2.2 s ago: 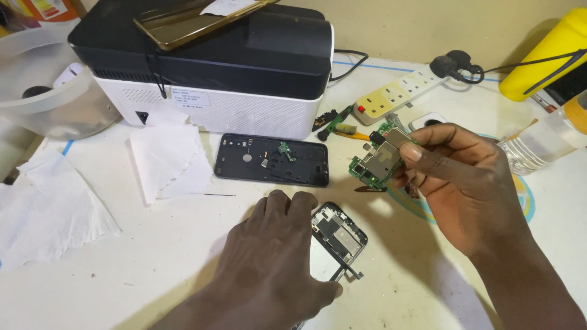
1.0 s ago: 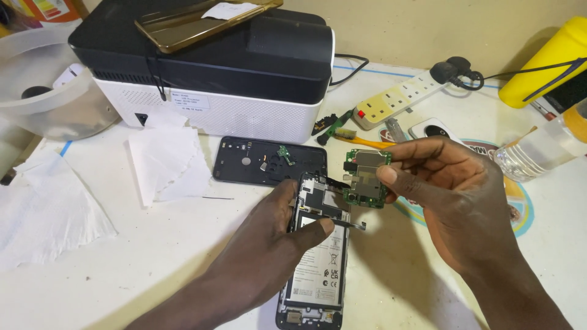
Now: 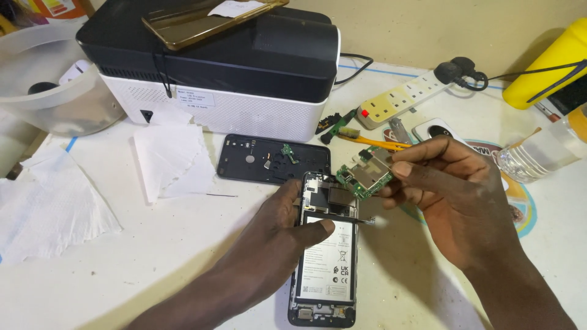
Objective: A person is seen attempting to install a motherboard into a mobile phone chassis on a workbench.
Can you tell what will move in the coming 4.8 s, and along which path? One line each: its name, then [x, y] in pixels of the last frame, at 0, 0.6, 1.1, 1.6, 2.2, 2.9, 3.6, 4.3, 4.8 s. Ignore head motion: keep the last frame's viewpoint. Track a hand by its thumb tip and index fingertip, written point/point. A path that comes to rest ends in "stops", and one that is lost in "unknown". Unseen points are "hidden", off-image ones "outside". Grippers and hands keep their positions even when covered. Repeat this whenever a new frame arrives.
green phone motherboard: [367, 171] [381, 168] [375, 156] [361, 165] [360, 166] [321, 184] [322, 171] [339, 194] [344, 196]
open phone chassis with white battery: [325, 249] [332, 245] [329, 239] [315, 260] [320, 255] [314, 259] stops
left hand: [332, 223]/[315, 176] [342, 230]/[332, 161] [340, 222]/[345, 212] [341, 262]/[334, 231] [345, 273]/[339, 221] [331, 213]/[304, 153] [306, 179]/[322, 155] [324, 182]/[339, 184] [327, 182]/[350, 184]
right hand: [401, 171]/[399, 162] [413, 182]/[404, 139] [399, 172]/[407, 152] [385, 177]/[394, 158] [387, 178]/[393, 163] [345, 212]/[349, 186] [350, 233]/[352, 243] [382, 181]/[375, 178] [372, 181]/[369, 177]

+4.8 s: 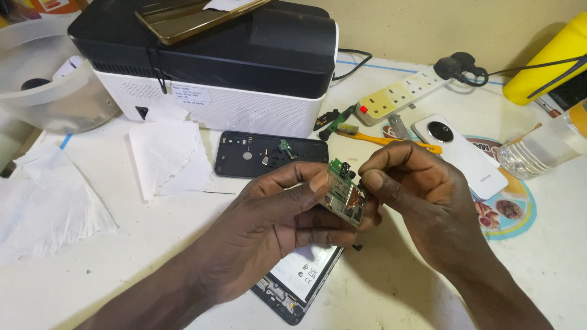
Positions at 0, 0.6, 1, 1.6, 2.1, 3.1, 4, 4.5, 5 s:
green phone motherboard: [342, 193] [342, 192] [343, 192] [346, 196] [345, 198] [336, 181] [345, 209] [370, 200] [360, 221]
open phone chassis with white battery: [307, 258] [307, 258] [307, 258] [307, 258] [307, 258] [307, 258] [307, 258] [310, 255] [310, 233]
left hand: [324, 179]/[349, 181] [327, 179]/[339, 185] [327, 185]/[347, 183] [331, 190]/[348, 185] [331, 190]/[348, 186] [319, 182]/[338, 166] [349, 241]/[335, 137] [345, 277]/[321, 179] [324, 265]/[332, 180]
right hand: [371, 178]/[368, 174] [364, 178]/[363, 178] [363, 178]/[365, 174] [366, 179]/[360, 176] [365, 183]/[362, 180] [399, 161]/[385, 158] [361, 241]/[341, 174] [386, 227]/[363, 174] [378, 245]/[350, 196]

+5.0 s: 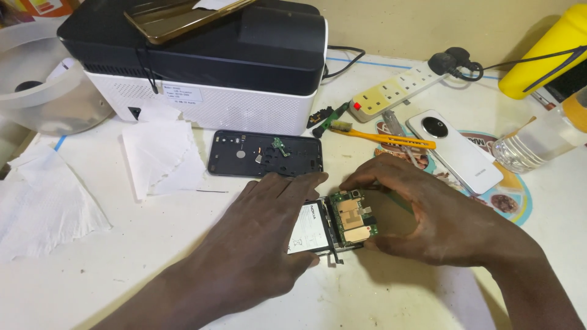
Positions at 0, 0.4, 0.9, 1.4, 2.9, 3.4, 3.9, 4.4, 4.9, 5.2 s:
green phone motherboard: [352, 217] [349, 221] [346, 220] [347, 221] [347, 221] [366, 206] [368, 205] [373, 205] [362, 208] [351, 191]
left hand: [318, 262]/[325, 176] [316, 262]/[325, 181] [318, 263]/[326, 183] [319, 261]/[330, 188] [318, 262]/[335, 183] [310, 212]/[326, 205] [318, 199]/[324, 196] [317, 181]/[321, 178] [336, 205]/[340, 203] [337, 205]/[341, 198]
right hand: [371, 240]/[342, 192] [364, 246]/[339, 197] [362, 246]/[335, 197] [364, 246]/[327, 190] [353, 247]/[328, 199] [373, 232]/[349, 184] [378, 229]/[355, 182] [386, 228]/[361, 180] [377, 226]/[351, 190] [370, 162]/[354, 199]

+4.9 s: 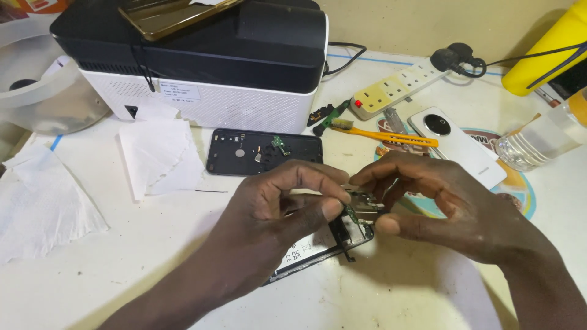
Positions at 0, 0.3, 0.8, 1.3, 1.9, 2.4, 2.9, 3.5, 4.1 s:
green phone motherboard: [364, 207] [352, 190] [337, 190] [335, 194] [312, 182] [308, 184] [303, 178] stops
tiny black phone component: hidden hidden hidden hidden [344, 166] [328, 175] stops
left hand: [337, 205]/[341, 202] [338, 205]/[342, 197] [321, 189]/[327, 188] [322, 191]/[335, 189] [310, 181]/[286, 139] [315, 185]/[307, 159] [304, 177]/[289, 151] [306, 177]/[288, 151] [306, 178]/[288, 156]
right hand: [379, 226]/[352, 189] [372, 160]/[356, 198] [364, 168]/[356, 157] [333, 189]/[334, 186] [349, 170]/[349, 172] [347, 174]/[342, 170] [344, 178]/[338, 174] [343, 180]/[337, 177] [335, 184]/[335, 180]

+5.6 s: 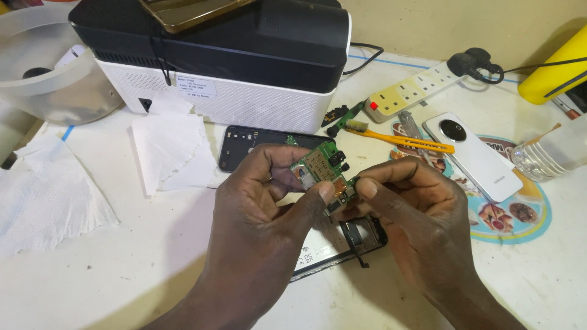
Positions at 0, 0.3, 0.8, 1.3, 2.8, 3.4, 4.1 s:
green phone motherboard: [324, 178] [321, 177] [321, 178] [328, 181] [322, 183] [332, 189] [357, 200]
left hand: [329, 186]/[318, 159] [329, 183]/[316, 158] [328, 185]/[315, 161] [332, 190]/[321, 167] [327, 185]/[318, 164] [333, 191]/[333, 178] [334, 210]/[340, 205]
right hand: [367, 187]/[366, 182] [365, 187]/[361, 179] [362, 186]/[356, 176] [359, 187]/[357, 184] [357, 190]/[344, 181] [338, 205]/[353, 197] [371, 212]/[342, 181]

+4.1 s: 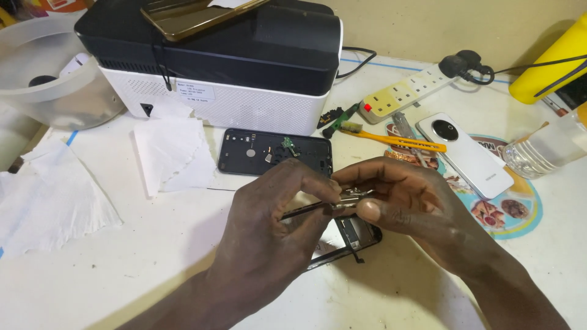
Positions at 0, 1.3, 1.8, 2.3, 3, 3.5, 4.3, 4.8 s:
green phone motherboard: [349, 197] [358, 219] [358, 219] [359, 223] stops
left hand: [327, 207]/[332, 202] [336, 267]/[338, 197] [336, 268]/[337, 202] [337, 269]/[336, 203] [338, 268]/[337, 217] stops
right hand: [363, 208]/[336, 180] [377, 243]/[346, 189] [375, 243]/[346, 191] [371, 248]/[347, 200] [374, 247]/[343, 203] [371, 250]/[344, 208] [370, 244]/[345, 202] [372, 247]/[346, 198]

